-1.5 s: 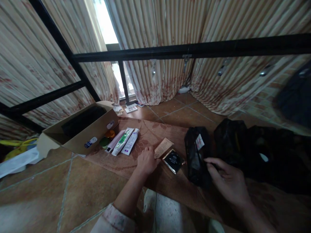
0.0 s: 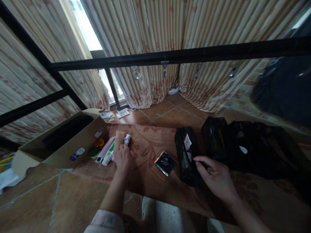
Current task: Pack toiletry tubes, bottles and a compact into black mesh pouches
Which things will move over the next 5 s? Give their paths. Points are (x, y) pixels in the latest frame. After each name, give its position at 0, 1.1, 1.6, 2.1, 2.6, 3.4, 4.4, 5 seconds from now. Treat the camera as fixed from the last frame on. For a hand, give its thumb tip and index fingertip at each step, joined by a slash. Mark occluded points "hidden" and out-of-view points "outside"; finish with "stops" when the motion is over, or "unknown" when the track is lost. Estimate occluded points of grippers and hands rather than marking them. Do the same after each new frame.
white and purple toiletry tube: (126, 143) (156, 149) (160, 153) (160, 161) (156, 155) (190, 153) (203, 154) (203, 156)
left hand: (130, 151)/(128, 148) (158, 154)/(157, 153) (167, 161)/(164, 160) (164, 159)/(162, 161) (158, 154)/(158, 156) (190, 147)/(184, 143) (187, 154)/(181, 141) (182, 155)/(178, 141)
right hand: (197, 162)/(193, 162) (204, 166)/(197, 154) (204, 164)/(198, 156) (205, 160)/(204, 149) (204, 160)/(202, 151) (199, 167)/(199, 167) (211, 158)/(210, 165) (212, 159)/(214, 170)

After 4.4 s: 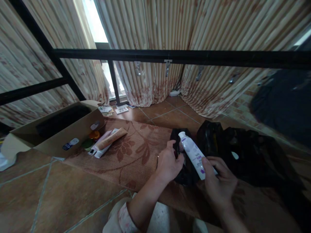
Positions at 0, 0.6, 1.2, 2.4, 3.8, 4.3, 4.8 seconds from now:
white and purple toiletry tube: (195, 156) (195, 157) (195, 154) (187, 158) (182, 155) (182, 155) hidden
square glitter compact with black base: hidden hidden hidden hidden (168, 165) (164, 165) (173, 143)
left hand: (180, 155)/(176, 141) (175, 155)/(173, 141) (173, 153)/(173, 142) (178, 151)/(174, 142) (164, 172)/(168, 154) (161, 176)/(159, 160) (159, 140)/(177, 148)
right hand: (203, 160)/(201, 167) (204, 161)/(205, 172) (204, 157)/(204, 169) (194, 154)/(194, 158) (196, 156)/(192, 156) (198, 156)/(193, 156) (199, 157)/(195, 157)

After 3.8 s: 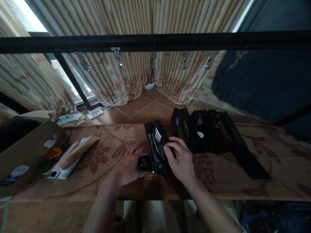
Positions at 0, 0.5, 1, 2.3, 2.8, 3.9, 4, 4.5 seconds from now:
square glitter compact with black base: (145, 163) (143, 164) (135, 144) (149, 143) (153, 143) stops
left hand: (142, 172)/(145, 152) (141, 176)/(138, 160) (121, 144)/(142, 147) (153, 152)/(154, 146) (155, 152)/(156, 152) (157, 153)/(155, 146) stops
right hand: (167, 147)/(164, 148) (168, 147)/(165, 147) (169, 147)/(166, 149) (161, 155)/(159, 149) (163, 154)/(160, 149) (162, 155)/(161, 150) (162, 155)/(161, 149) (164, 153)/(161, 150)

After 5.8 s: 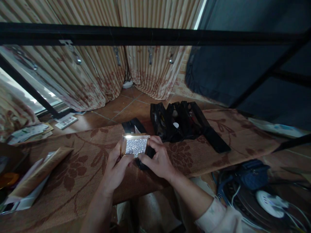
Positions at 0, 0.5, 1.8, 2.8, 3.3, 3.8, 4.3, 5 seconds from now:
square glitter compact with black base: (135, 146) (135, 145) (133, 145) (134, 145) (134, 145) (148, 133) (141, 144) (141, 147)
left hand: (133, 153)/(133, 153) (133, 153)/(132, 150) (131, 152)/(130, 152) (133, 152)/(133, 150) (131, 153)/(133, 149) (133, 146)/(125, 140) (128, 152)/(126, 140) (129, 152)/(128, 140)
right hand: (140, 154)/(140, 149) (140, 152)/(141, 151) (143, 150)/(144, 154) (149, 145)/(149, 157) (141, 150)/(141, 152) (155, 136)/(153, 140) (143, 146)/(146, 148) (145, 144)/(148, 149)

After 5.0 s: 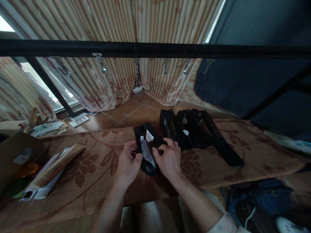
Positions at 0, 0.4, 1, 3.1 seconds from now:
black mesh pouch with white tag: (148, 149) (148, 149) (149, 149) (120, 152)
left hand: (139, 154)/(138, 143) (141, 152)/(139, 144) (139, 143)/(145, 145) (102, 171)/(100, 172)
right hand: (155, 148)/(157, 153) (153, 150)/(155, 151) (159, 143)/(159, 139) (156, 162)/(155, 160)

